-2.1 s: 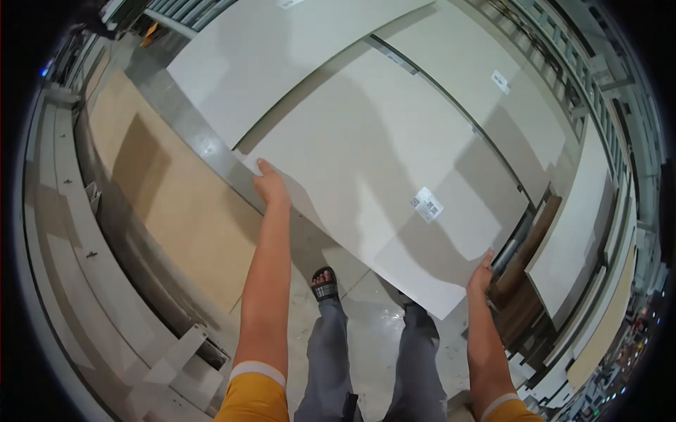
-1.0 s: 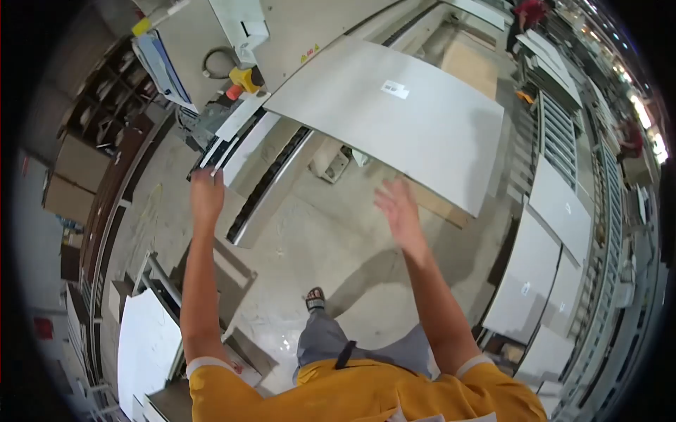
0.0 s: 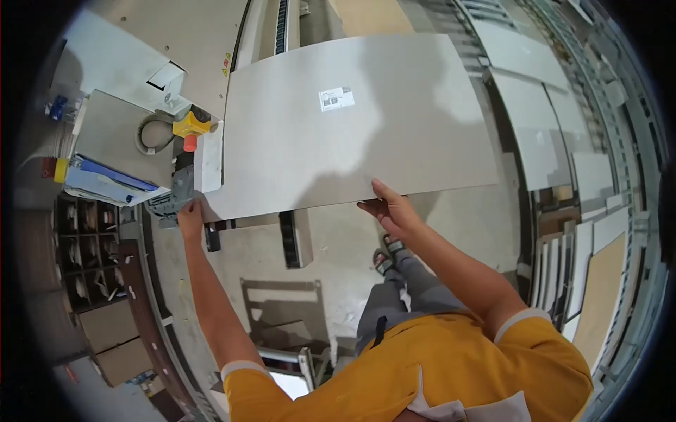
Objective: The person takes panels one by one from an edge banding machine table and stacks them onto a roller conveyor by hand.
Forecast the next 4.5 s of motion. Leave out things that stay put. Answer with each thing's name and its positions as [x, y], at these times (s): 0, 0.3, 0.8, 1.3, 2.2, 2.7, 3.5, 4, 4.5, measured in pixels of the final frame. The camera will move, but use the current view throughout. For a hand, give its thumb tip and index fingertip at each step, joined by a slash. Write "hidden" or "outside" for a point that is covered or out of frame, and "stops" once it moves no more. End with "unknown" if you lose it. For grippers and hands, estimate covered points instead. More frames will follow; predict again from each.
light grey panel with label: [354, 127] [353, 143] [354, 187] [406, 250] [481, 142] [518, 141] [533, 134] [533, 130] [524, 125]
left hand: [196, 199]/[195, 201] [198, 224]/[195, 224] [208, 291]/[211, 298] [277, 350]/[281, 336] [445, 129]/[442, 136] [487, 117]/[483, 124] [520, 125]/[513, 125] [519, 115]/[511, 116] [498, 95]/[490, 93]
right hand: [378, 183]/[369, 186] [382, 215]/[372, 217] [392, 291]/[382, 285] [480, 327]/[472, 317] [538, 170]/[528, 175] [546, 164]/[552, 173] [553, 153]/[563, 162] [552, 145]/[562, 153] [546, 140]/[557, 149]

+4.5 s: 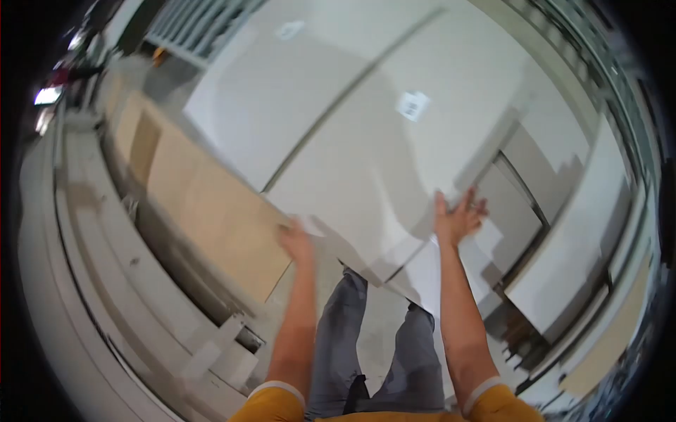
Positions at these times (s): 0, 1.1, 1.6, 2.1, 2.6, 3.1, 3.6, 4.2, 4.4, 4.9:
light grey panel with label: [488, 227] [488, 227] [413, 239] [461, 257] [469, 208] [479, 298] stops
light grey panel with label: [391, 142] [345, 135] [384, 142] stops
light grey panel with label: [82, 301] [82, 301] [82, 301] [82, 301] [82, 301] [82, 301] outside outside outside [402, 332]
left hand: [294, 216]/[285, 218] [357, 290]/[353, 280] [342, 351]/[350, 339] [394, 334]/[402, 327] [366, 416]/[367, 410] outside outside outside outside [329, 406]/[338, 397]
right hand: [440, 197]/[475, 190] [450, 154]/[448, 167] [476, 277]/[473, 282] [521, 284]/[518, 282] [508, 244]/[526, 236] outside outside outside outside [486, 325]/[487, 317]

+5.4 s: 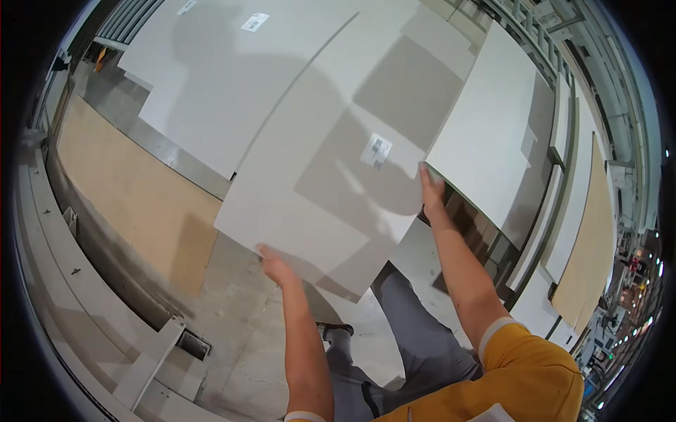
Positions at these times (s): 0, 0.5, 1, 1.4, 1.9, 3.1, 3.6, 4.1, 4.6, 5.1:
light grey panel with label: [343, 169] [360, 127] [357, 118] [348, 124] [365, 78] stops
left hand: [260, 245]/[271, 244] [295, 183]/[276, 202] [290, 174]/[267, 199] [290, 222]/[270, 231] [282, 402]/[280, 399] [308, 411]/[308, 407] outside outside outside outside
right hand: [422, 169]/[432, 168] [426, 148]/[442, 147] [421, 142]/[433, 141] [408, 178]/[410, 181] [374, 310]/[383, 281] [447, 389]/[443, 368] [420, 390]/[436, 361] outside outside outside

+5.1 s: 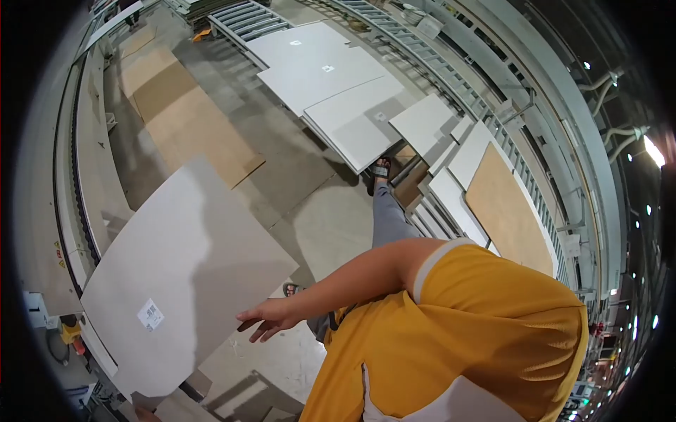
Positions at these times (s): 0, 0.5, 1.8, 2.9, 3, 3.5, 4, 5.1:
light grey panel with label: [180, 280] [211, 311] [303, 124] [309, 86] [313, 86] [315, 90] [319, 87] [327, 75]
left hand: [176, 390]/[170, 394] [218, 414]/[218, 416] [236, 165]/[239, 173] [289, 92]/[279, 103] [292, 90]/[281, 100] [300, 91]/[284, 92] [301, 100]/[288, 97] [315, 152]/[309, 160]
right hand: [238, 316]/[239, 324] [283, 303]/[287, 313] [357, 122]/[357, 124] [343, 120]/[354, 107] [344, 120]/[354, 107] [341, 120]/[351, 106] [342, 115]/[351, 101] [356, 132]/[357, 132]

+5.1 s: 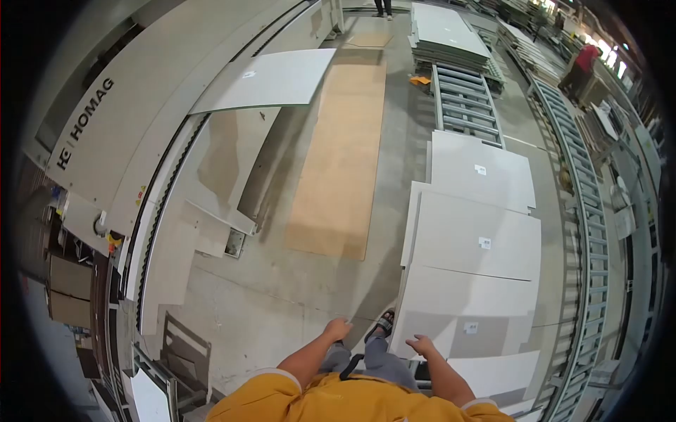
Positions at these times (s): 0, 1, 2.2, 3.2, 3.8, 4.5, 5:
light grey panel with label: [266, 80] [266, 80] [266, 80] [203, 237] [180, 268] [181, 311] [165, 327]
left hand: [351, 324]/[346, 322] [320, 313]/[317, 314] [246, 267]/[256, 264] [223, 293]/[227, 293] [209, 320]/[214, 316] [203, 358]/[210, 357] [120, 310]/[115, 308]
right hand: [406, 339]/[417, 333] [413, 356]/[415, 357] [421, 320]/[425, 316] [255, 308]/[257, 312] [241, 326]/[246, 329] [233, 368]/[237, 372] [238, 388]/[247, 391]

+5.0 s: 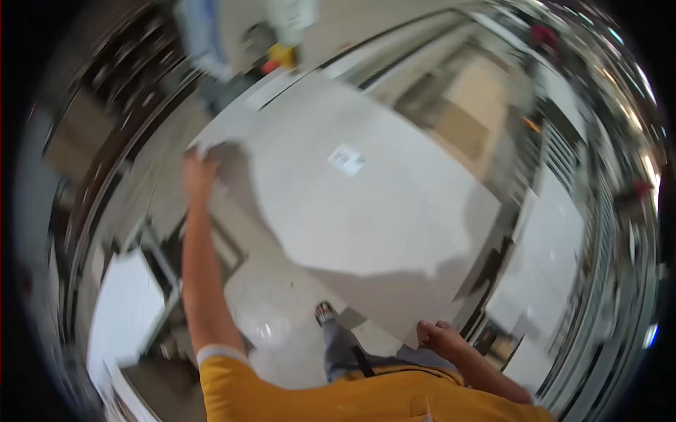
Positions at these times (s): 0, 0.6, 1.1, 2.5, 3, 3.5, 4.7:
light grey panel with label: [343, 206] [403, 224] [449, 282] [591, 193] [577, 207] [579, 213] [554, 208]
left hand: [211, 153]/[198, 148] [201, 151]/[193, 158] [193, 245]/[183, 241] [525, 158]/[516, 163] [536, 185]/[526, 186] [539, 189]/[529, 191] [345, 319]/[338, 325]
right hand: [428, 319]/[420, 327] [451, 306]/[434, 317] [490, 313]/[473, 330] [577, 237]/[577, 244] unknown

